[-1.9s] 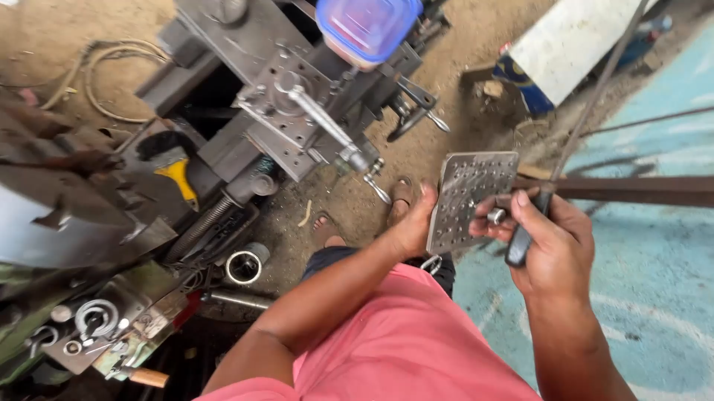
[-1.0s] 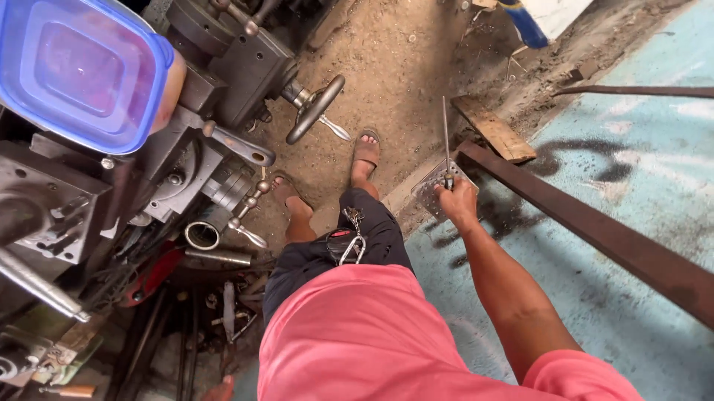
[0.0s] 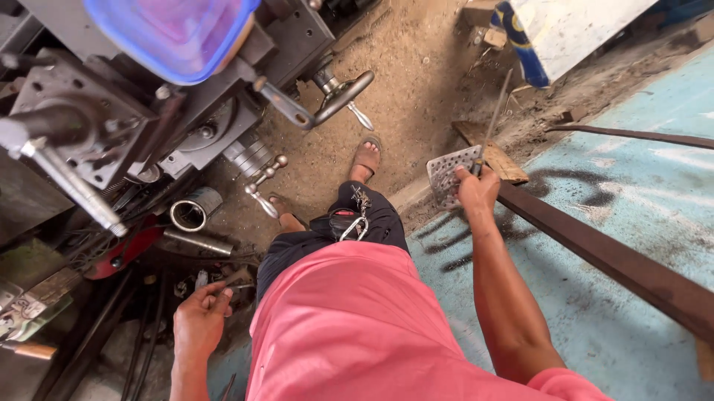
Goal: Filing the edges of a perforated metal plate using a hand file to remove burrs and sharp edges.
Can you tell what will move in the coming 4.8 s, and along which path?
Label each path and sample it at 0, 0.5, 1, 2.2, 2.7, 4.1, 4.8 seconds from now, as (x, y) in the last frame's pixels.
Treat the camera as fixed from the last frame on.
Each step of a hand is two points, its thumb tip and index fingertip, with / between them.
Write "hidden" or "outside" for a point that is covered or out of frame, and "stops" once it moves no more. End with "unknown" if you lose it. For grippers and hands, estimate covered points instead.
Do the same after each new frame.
square perforated metal plate with center knob: (455, 176) (313, 277) outside outside outside outside outside
thin round file with black and orange handle: (492, 123) (384, 243) outside (171, 293) (170, 302) (171, 304) outside
left hand: (226, 291)/(227, 290) (154, 321)/(158, 291) outside outside outside outside outside
right hand: (458, 169)/(459, 170) (333, 279)/(339, 278) outside (211, 322)/(222, 311) (210, 325)/(216, 318) (212, 336)/(225, 327) (71, 397)/(120, 367)

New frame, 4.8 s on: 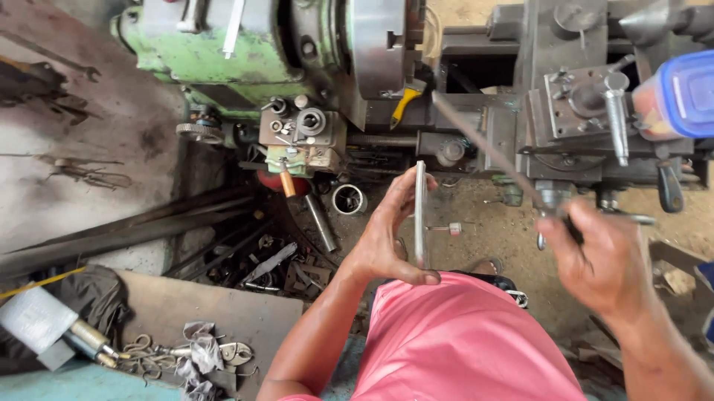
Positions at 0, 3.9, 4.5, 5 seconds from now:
square perforated metal plate with center knob: (422, 221) (407, 184) (407, 162) (389, 180)
thin round file with black and orange handle: (508, 167) (617, 179) (520, 244) (495, 250)
left hand: (435, 278)/(422, 167) (407, 166)/(429, 171) (349, 168)/(430, 129) (327, 188)/(423, 149)
right hand: (542, 226)/(560, 238) (567, 255)/(565, 246) (540, 299)/(572, 300) (526, 294)/(553, 300)

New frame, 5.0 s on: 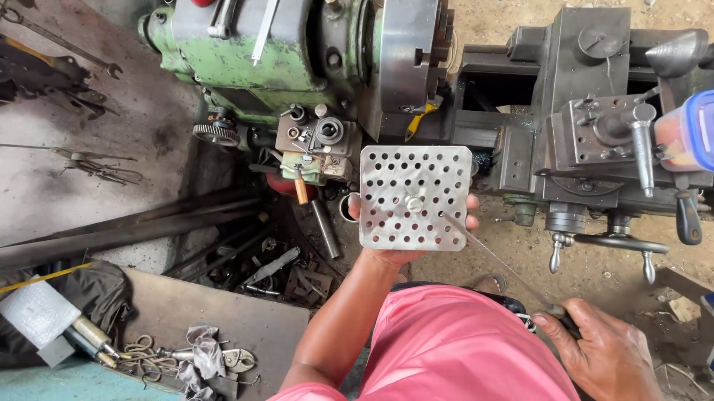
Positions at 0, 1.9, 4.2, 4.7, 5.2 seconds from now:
square perforated metal plate with center knob: (414, 198) (354, 286) hidden hidden (693, 261)
thin round file with black and orange handle: (510, 273) (488, 217) hidden hidden hidden
left hand: (351, 202)/(450, 170) (308, 313)/(370, 250) unknown
right hand: (541, 320)/(567, 328) (505, 240)/(511, 236) (568, 278)/(578, 277) (672, 307)/(671, 281) outside

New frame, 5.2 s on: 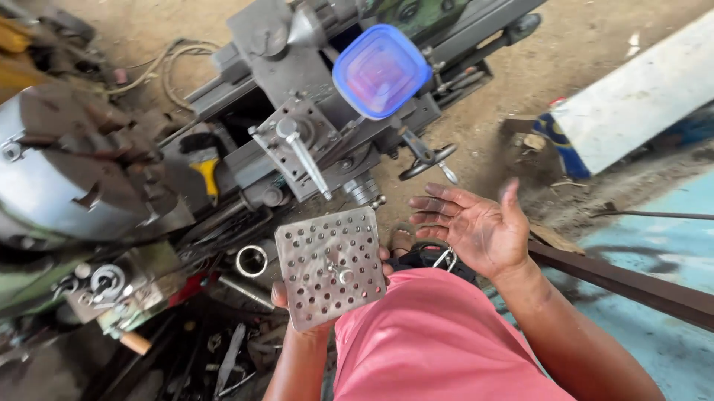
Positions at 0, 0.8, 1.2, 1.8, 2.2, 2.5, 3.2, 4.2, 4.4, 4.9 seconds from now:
square perforated metal plate with center knob: (331, 267) (548, 128) (600, 85) (620, 77) (578, 97) (572, 107) (584, 94) (554, 115) (538, 127) (531, 132)
left hand: outside/(388, 359) (584, 146)/(540, 114) outside/(581, 30) (698, 108)/(600, 24) (638, 113)/(542, 73) (605, 114)/(543, 90) (517, 108)/(605, 58) (495, 134)/(566, 82) (482, 148)/(547, 95) (492, 148)/(514, 124)
right hand: (522, 182)/(427, 187) (704, 44)/(577, 69) (600, 119)/(581, 108) (607, 113)/(601, 105) (599, 105)/(588, 102) (616, 99)/(602, 98) (634, 106)/(621, 87) (626, 110)/(613, 91) (616, 114)/(604, 96) (584, 126)/(571, 104)

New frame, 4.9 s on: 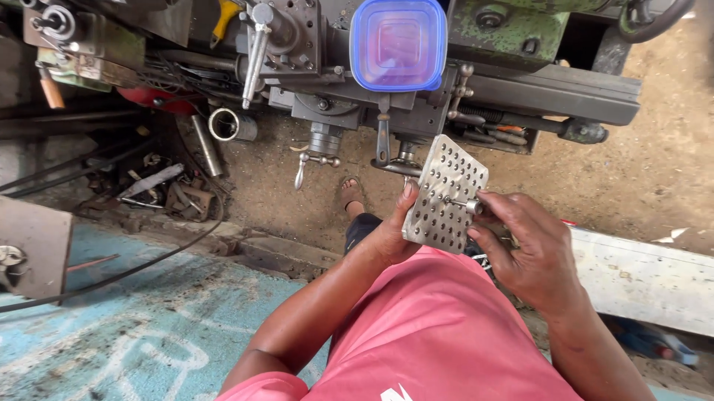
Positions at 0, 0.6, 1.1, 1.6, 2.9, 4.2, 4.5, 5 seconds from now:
square perforated metal plate with center knob: (446, 196) (460, 215) (464, 226) (360, 234) (161, 211) (105, 140) (122, 69) outside
flat file with black handle: (384, 107) (384, 107) (384, 107) (384, 107) (384, 107) (384, 107) (396, 70) (389, 176)
plastic container with blue lid: (398, 43) (398, 43) (398, 43) (398, 43) hidden hidden hidden outside
left hand: (414, 183)/(457, 184) (455, 231)/(479, 193) (459, 247)/(476, 195) (369, 272)/(357, 191) (154, 206)/(180, 208) (103, 143)/(131, 139) (103, 87)/(140, 45) (209, 7)/outside
right hand: (470, 224)/(477, 197) (477, 229)/(473, 219) (477, 233)/(475, 234) (427, 173)/(431, 172) unknown

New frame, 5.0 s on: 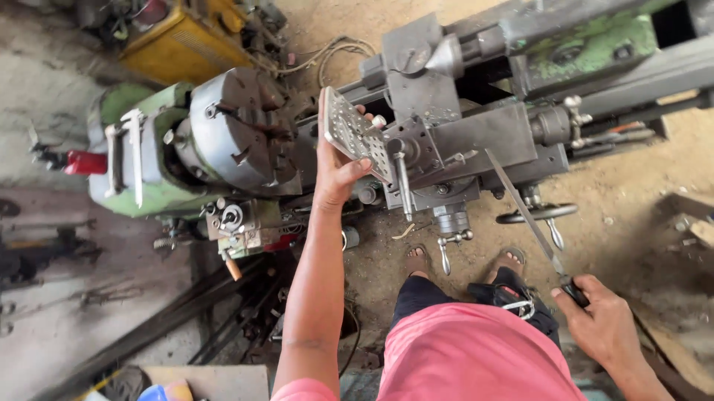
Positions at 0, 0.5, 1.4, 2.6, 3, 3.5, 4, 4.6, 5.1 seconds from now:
flat file with black handle: (534, 226) (420, 226) (389, 226) (373, 187) (373, 187) (379, 153) (385, 153) (382, 190) (381, 175)
left hand: (365, 163)/(332, 97) (377, 186)/(334, 101) (358, 139)/(341, 91) (353, 135)/(352, 86) (354, 134)/(349, 87) (355, 133)/(350, 87) (354, 135)/(350, 88) (351, 131)/(347, 88) (355, 134)/(357, 125)
right hand: (554, 291)/(566, 293) (441, 308)/(451, 273) (401, 315)/(402, 275) (379, 254)/(385, 221) (380, 259)/(382, 227) (384, 240)/(386, 207) (390, 241)/(387, 209) (389, 266)/(395, 231) (392, 261)/(395, 226)

